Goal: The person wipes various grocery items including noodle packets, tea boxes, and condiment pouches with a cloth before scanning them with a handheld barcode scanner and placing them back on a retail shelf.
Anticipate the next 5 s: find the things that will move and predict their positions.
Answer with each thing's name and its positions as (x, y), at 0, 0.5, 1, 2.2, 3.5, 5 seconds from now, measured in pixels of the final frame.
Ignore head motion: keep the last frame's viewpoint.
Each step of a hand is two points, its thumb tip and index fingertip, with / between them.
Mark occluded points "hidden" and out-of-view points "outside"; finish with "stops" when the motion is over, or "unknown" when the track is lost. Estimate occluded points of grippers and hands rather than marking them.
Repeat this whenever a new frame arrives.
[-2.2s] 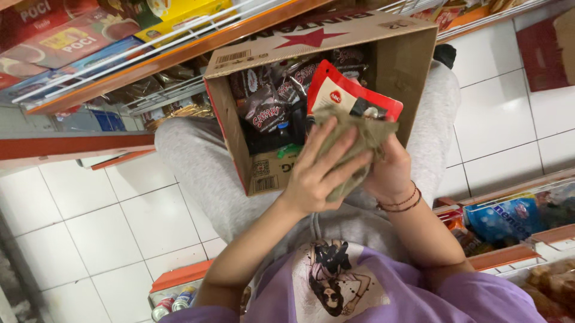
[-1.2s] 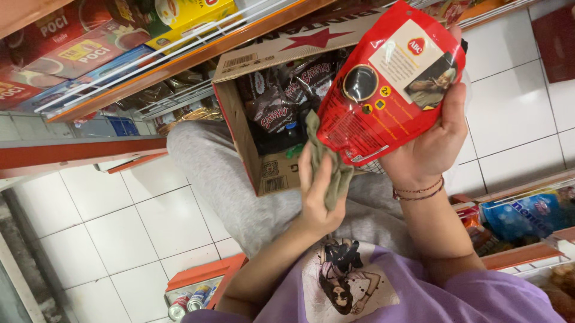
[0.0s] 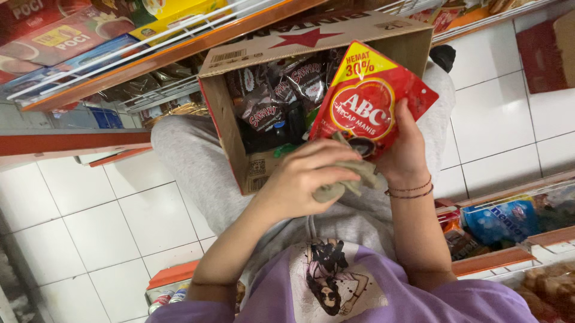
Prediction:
red ABC soy sauce pouch: (367, 103) (344, 128) (378, 97) (366, 93) (395, 97) (358, 100)
olive green cloth: (346, 175) (309, 76) (352, 137) (307, 90) stops
checkered cloth: (376, 156) (376, 156) (376, 156) (381, 124) (312, 164) (340, 140)
left hand: (343, 187)/(360, 169) (321, 104)/(314, 70) (338, 169)/(360, 155) (388, 169)/(394, 137) (308, 168)/(295, 125) (363, 175)/(381, 156)
right hand: (405, 98)/(375, 85) (360, 124)/(330, 110) (428, 96)/(394, 77) (407, 125)/(377, 102) (456, 110)/(421, 71) (407, 105)/(369, 85)

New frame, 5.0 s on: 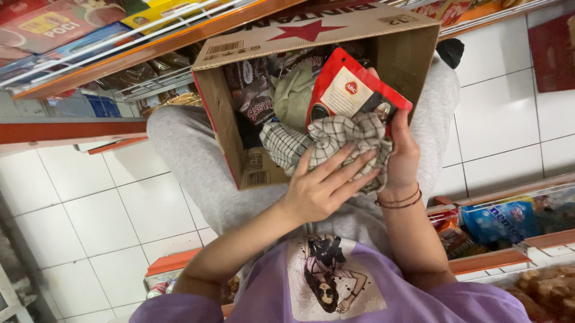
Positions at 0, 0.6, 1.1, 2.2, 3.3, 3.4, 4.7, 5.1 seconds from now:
red ABC soy sauce pouch: (355, 100) (393, 99) (458, 105) (385, 117) (373, 94) (372, 92) (396, 95) (399, 92)
olive green cloth: (295, 94) (295, 94) (295, 94) (259, 81) (260, 88) stops
checkered cloth: (332, 144) (347, 136) (340, 137) (334, 148) stops
black handheld barcode scanner: (252, 135) (252, 135) (252, 135) hidden (287, 102) (279, 103) (308, 97) (321, 88)
left hand: (356, 178)/(375, 160) (367, 172)/(385, 160) (359, 161)/(376, 141) (251, 103)/(255, 77) (291, 126)/(282, 103) (291, 133)/(293, 112) (310, 118)/(292, 88) (380, 91)/(389, 81)
right hand: (404, 108)/(367, 85) (444, 104)/(410, 72) (539, 117)/(514, 82) (432, 118)/(406, 103) (401, 105)/(391, 76) (402, 102)/(388, 75) (397, 121)/(419, 80) (371, 140)/(443, 85)

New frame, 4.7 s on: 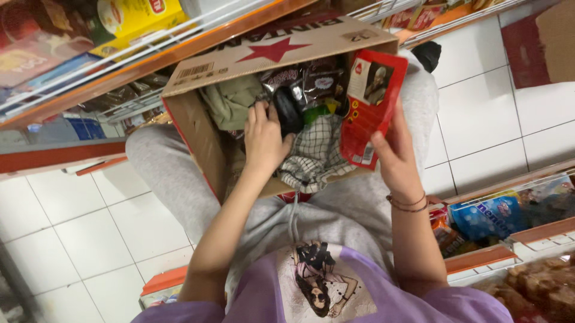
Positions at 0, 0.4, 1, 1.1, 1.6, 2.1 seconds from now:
red ABC soy sauce pouch: (370, 108) (369, 107) (443, 20) (446, 14) outside outside
left hand: (292, 131)/(272, 104) (349, 108)/(361, 96) (432, 34)/outside (419, 38)/outside (388, 8)/outside outside
right hand: (373, 133)/(391, 91) (346, 154)/(409, 100) (411, 65)/(444, 26) (416, 55)/(454, 15) (414, 6)/outside outside

